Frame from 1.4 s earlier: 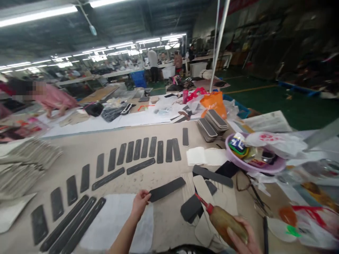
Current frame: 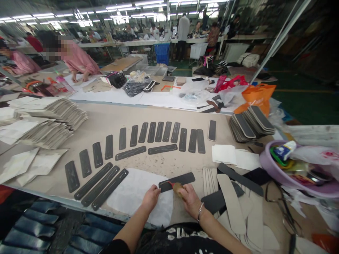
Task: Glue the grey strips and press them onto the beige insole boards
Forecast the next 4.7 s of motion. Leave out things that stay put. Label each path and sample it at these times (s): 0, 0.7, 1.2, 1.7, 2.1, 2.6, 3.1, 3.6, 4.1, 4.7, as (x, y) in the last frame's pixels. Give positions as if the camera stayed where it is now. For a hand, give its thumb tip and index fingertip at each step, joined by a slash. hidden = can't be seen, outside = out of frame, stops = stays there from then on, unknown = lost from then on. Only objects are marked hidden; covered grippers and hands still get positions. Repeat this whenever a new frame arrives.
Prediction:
glue bottle with red nozzle: (179, 189) (202, 185) (182, 189) (185, 188) (172, 191) (180, 194) (204, 190) (187, 189) (203, 182) (194, 188)
right hand: (185, 198)/(177, 193) (208, 192)/(203, 186) (188, 196)/(182, 192) (192, 195)/(187, 188) (179, 198)/(171, 193) (188, 202)/(181, 196) (209, 198)/(204, 191) (195, 197)/(188, 192) (208, 189)/(204, 182) (200, 196)/(196, 189)

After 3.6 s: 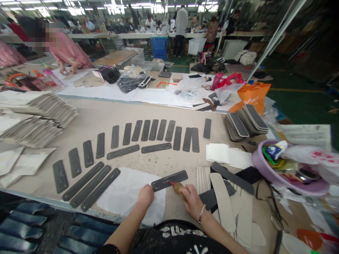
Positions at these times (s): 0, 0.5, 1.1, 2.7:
glue bottle with red nozzle: (179, 189) (195, 182) (186, 188) (191, 191)
long dark grey strip: (169, 181) (169, 180) (170, 181) (133, 161)
left hand: (151, 189)/(152, 192) (152, 189)/(152, 192) (152, 189)/(152, 192) (113, 163)/(115, 164)
right hand: (187, 197)/(180, 192) (200, 188)/(196, 182) (192, 196)/(187, 189) (191, 197)/(195, 191)

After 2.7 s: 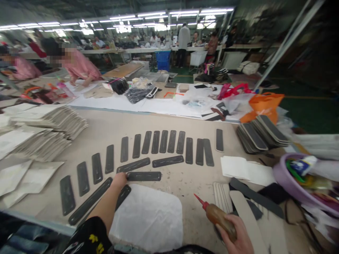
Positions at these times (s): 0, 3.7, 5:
glue bottle with red nozzle: (219, 218) hidden (186, 218)
long dark grey strip: (256, 197) (245, 190) (187, 202)
left hand: (124, 180)/(126, 180) (229, 189)/(227, 190) (167, 214)/(170, 214)

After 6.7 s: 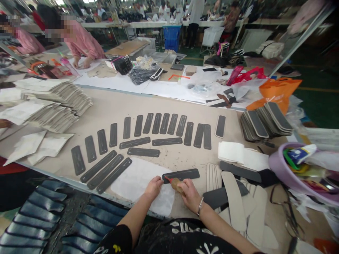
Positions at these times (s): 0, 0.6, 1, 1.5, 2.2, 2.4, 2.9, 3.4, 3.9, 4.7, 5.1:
glue bottle with red nozzle: (177, 185) (185, 189) (209, 188) (187, 187) (190, 190) (198, 187) (210, 183) (205, 188) (211, 188) (208, 193) (209, 195)
long dark grey strip: (181, 176) (181, 175) (180, 175) (180, 175) (180, 175) (180, 175) (179, 175) (179, 176) (162, 173) (151, 166) (150, 164)
left hand: (163, 183)/(165, 185) (163, 182)/(165, 184) (164, 181)/(165, 184) (163, 182)/(162, 183) (162, 182)/(163, 183) (162, 182)/(163, 184) (163, 182)/(164, 184) (162, 182)/(163, 184) (141, 176)/(143, 176) (133, 162)/(132, 160) (134, 161)/(133, 161)
right hand: (184, 192)/(178, 187) (192, 197)/(186, 190) (215, 197)/(210, 190) (195, 196)/(188, 190) (196, 199)/(191, 194) (204, 197)/(198, 191) (216, 190)/(211, 184) (210, 195)/(208, 189) (213, 194)/(216, 187) (209, 199)/(212, 192) (211, 201)/(214, 195)

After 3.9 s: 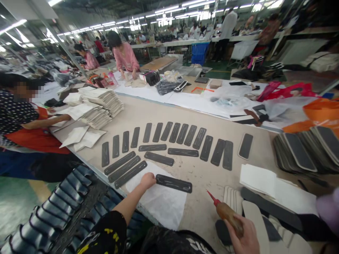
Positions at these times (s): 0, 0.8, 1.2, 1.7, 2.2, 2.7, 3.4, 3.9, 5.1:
glue bottle with red nozzle: (228, 215) (223, 220) (224, 222) (250, 240) outside outside (217, 219) (196, 205) (229, 216)
long dark grey strip: (174, 183) (164, 173) (163, 171) stops
long dark grey strip: (270, 208) (270, 208) (270, 208) (270, 208) (271, 204) (253, 193) (195, 195) stops
left hand: (154, 181)/(155, 181) (148, 165)/(148, 164) (149, 165)/(148, 164) (176, 168)/(174, 170) (247, 193)/(242, 188) (236, 188)/(233, 191) (172, 195)/(174, 193) (174, 197)/(178, 196) (175, 196)/(179, 197)
right hand: (230, 224)/(234, 216) (223, 227)/(229, 221) (226, 230)/(231, 224) (254, 248)/(263, 244) outside outside (219, 226)/(222, 218) (199, 212)/(197, 205) (233, 225)/(230, 216)

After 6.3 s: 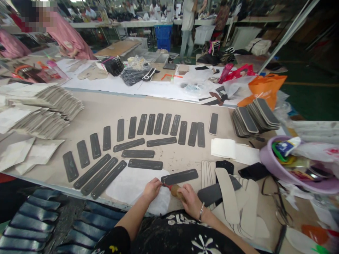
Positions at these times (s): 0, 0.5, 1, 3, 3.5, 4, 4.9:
glue bottle with red nozzle: (177, 191) (203, 189) (186, 188) hidden (202, 192) (223, 203) hidden
long dark grey strip: (180, 177) (180, 177) (180, 177) (147, 178) (143, 176) (147, 176) hidden
left hand: (160, 185)/(163, 186) (161, 185)/(163, 186) (161, 185)/(163, 186) (123, 185)/(128, 185) (123, 179)/(126, 179) (145, 175)/(146, 175) unknown
right hand: (184, 198)/(178, 192) (208, 197)/(204, 190) (193, 196)/(186, 191) unknown

